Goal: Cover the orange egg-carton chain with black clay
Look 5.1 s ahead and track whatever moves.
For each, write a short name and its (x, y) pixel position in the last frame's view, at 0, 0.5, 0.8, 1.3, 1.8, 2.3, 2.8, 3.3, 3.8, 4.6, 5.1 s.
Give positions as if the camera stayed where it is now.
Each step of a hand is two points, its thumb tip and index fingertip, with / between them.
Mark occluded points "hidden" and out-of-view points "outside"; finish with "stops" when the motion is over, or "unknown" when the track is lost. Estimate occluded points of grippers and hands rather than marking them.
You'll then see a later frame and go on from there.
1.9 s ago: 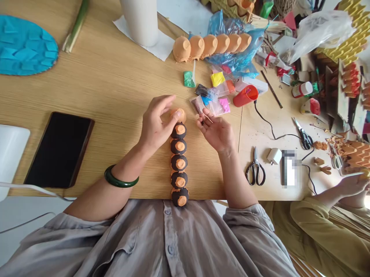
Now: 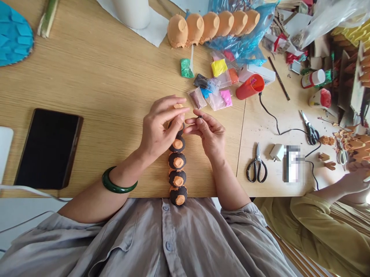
small piece of black clay: (198, 117) (208, 110) (210, 111) (215, 112) hidden hidden hidden hidden (199, 105) (194, 120) (192, 119)
left hand: (184, 113)/(191, 111) (175, 104)/(177, 101) (177, 103)/(178, 104) (176, 108)/(181, 103) (172, 105)/(176, 99) (171, 106)/(177, 100) (171, 105)/(177, 100) (168, 102)/(174, 98) (174, 104)/(182, 101) (191, 120)/(194, 120) (193, 123)/(199, 112)
right hand: (195, 115)/(192, 112) (206, 105)/(203, 109) (204, 105)/(204, 115) (218, 101)/(210, 112) (208, 109)/(205, 118) (205, 117)/(206, 125) (220, 104)/(217, 112) (214, 103)/(216, 110) (202, 110)/(196, 100) (195, 117)/(190, 100) (197, 117)/(190, 126)

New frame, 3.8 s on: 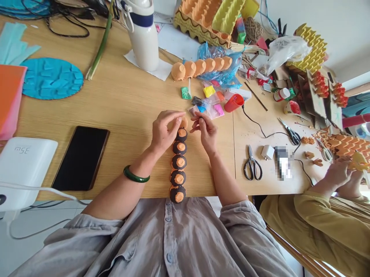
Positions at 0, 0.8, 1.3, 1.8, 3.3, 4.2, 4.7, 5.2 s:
small piece of black clay: (198, 116) (195, 127) (194, 126) stops
left hand: (180, 117)/(185, 115) (193, 127)/(195, 127) (195, 128)/(198, 121) (194, 127)/(193, 127) (196, 134)/(193, 118) (193, 128)/(193, 122) (192, 127)/(193, 122) (191, 126)/(190, 127)
right hand: (201, 119)/(195, 114) (196, 124)/(191, 114) (198, 123)/(192, 132) (198, 124)/(189, 135) (197, 123)/(191, 127) (196, 124)/(193, 128) (197, 122)/(193, 130) (195, 124)/(191, 125)

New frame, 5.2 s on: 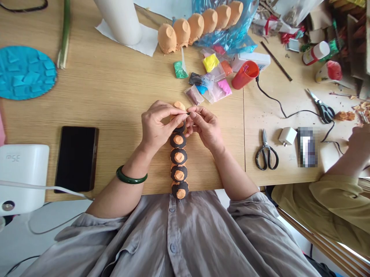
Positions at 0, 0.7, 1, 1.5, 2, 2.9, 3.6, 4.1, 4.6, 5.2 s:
orange egg-carton chain with black clay bands: (179, 148) (179, 148) (179, 148) (179, 148) (183, 151) (187, 155) (184, 155) stops
small piece of black clay: (188, 113) (189, 113) (187, 112) (181, 112) (186, 108) (186, 109) (182, 113) stops
left hand: (186, 114)/(186, 115) (185, 113)/(185, 115) (175, 104)/(177, 99) (169, 110)/(169, 97) (179, 109)/(170, 90) (184, 111)/(176, 95) (179, 105)/(175, 98) (177, 104)/(174, 96) (176, 102)/(176, 97) (182, 106)/(180, 99)
right hand: (190, 111)/(187, 112) (193, 110)/(190, 107) (193, 110)/(192, 113) (185, 110)/(186, 112) (188, 107)/(187, 108) (187, 111)/(183, 110) (180, 116)/(177, 114) (181, 112)/(184, 119) (182, 110)/(184, 118) (188, 109)/(189, 116)

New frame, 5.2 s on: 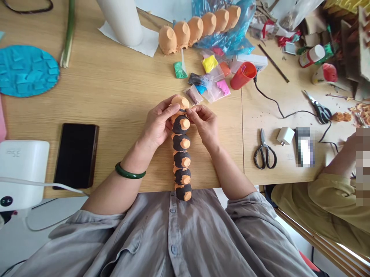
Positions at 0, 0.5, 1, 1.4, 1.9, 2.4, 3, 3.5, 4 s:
orange egg-carton chain with black clay bands: (182, 152) (181, 151) (186, 153) (191, 155) (191, 155) (192, 155) (191, 154) (185, 155) (190, 153)
left hand: (181, 103)/(179, 98) (179, 101)/(180, 96) (180, 104)/(179, 95) (180, 107)/(178, 95) (183, 109)/(180, 96) stops
right hand: (186, 106)/(188, 114) (191, 104)/(188, 110) (187, 104)/(184, 111) (191, 98)/(186, 115) (192, 98)/(183, 111) (193, 98)/(184, 114) (189, 106)/(186, 110) (187, 106)/(184, 110) (190, 103)/(187, 108)

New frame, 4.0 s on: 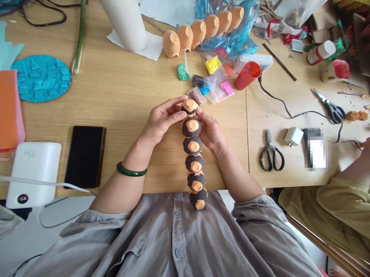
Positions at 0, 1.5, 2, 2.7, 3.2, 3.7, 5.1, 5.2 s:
orange egg-carton chain with black clay bands: (194, 155) (186, 159) (184, 159) (180, 159) (174, 159) (179, 159) (204, 157) (203, 158)
small piece of black clay: (189, 112) (187, 118) (188, 117) (181, 120) (175, 122) (179, 116) (189, 117) (190, 118)
left hand: (187, 113)/(188, 98) (187, 121)/(187, 103) (189, 116)/(189, 106) (189, 118)/(189, 107) (185, 114)/(186, 110) (183, 101)/(186, 103) (189, 119)/(187, 109) (188, 119)/(186, 109)
right hand: (193, 105)/(190, 109) (191, 104)/(191, 123) (191, 108)/(188, 122) (185, 115)/(181, 123) (179, 123)/(176, 127) (182, 117)/(179, 120) (191, 106)/(191, 118) (192, 105)/(192, 119)

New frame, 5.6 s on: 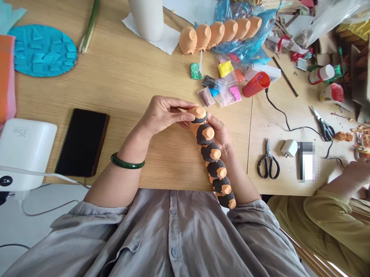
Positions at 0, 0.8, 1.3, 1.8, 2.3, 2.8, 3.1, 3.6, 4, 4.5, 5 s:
orange egg-carton chain with black clay bands: (213, 160) (213, 158) (200, 153) (191, 154) (185, 152) (180, 155) (187, 155) (187, 158) (194, 149) (196, 157) (192, 159)
small piece of black clay: (199, 120) (200, 118) (203, 110) (199, 108) (195, 109) (185, 117) (191, 111) (192, 115) (203, 108) (203, 114) (197, 118)
left hand: (198, 115)/(194, 106) (203, 112)/(200, 102) (194, 98)/(200, 91) (202, 115)/(202, 98) (202, 110)/(200, 93) (194, 104)/(193, 94) (196, 96)/(198, 96) (198, 96)/(198, 98) (200, 103)/(201, 106) (206, 108)/(198, 116) (202, 102)/(184, 119)
right hand: (204, 109)/(200, 118) (208, 107)/(202, 119) (209, 111)/(203, 106) (202, 116)/(198, 108) (197, 122)/(191, 112) (190, 123)/(186, 115) (196, 114)/(191, 112) (196, 112)/(191, 117) (208, 106)/(202, 107) (212, 102)/(200, 110) (205, 109)/(197, 114)

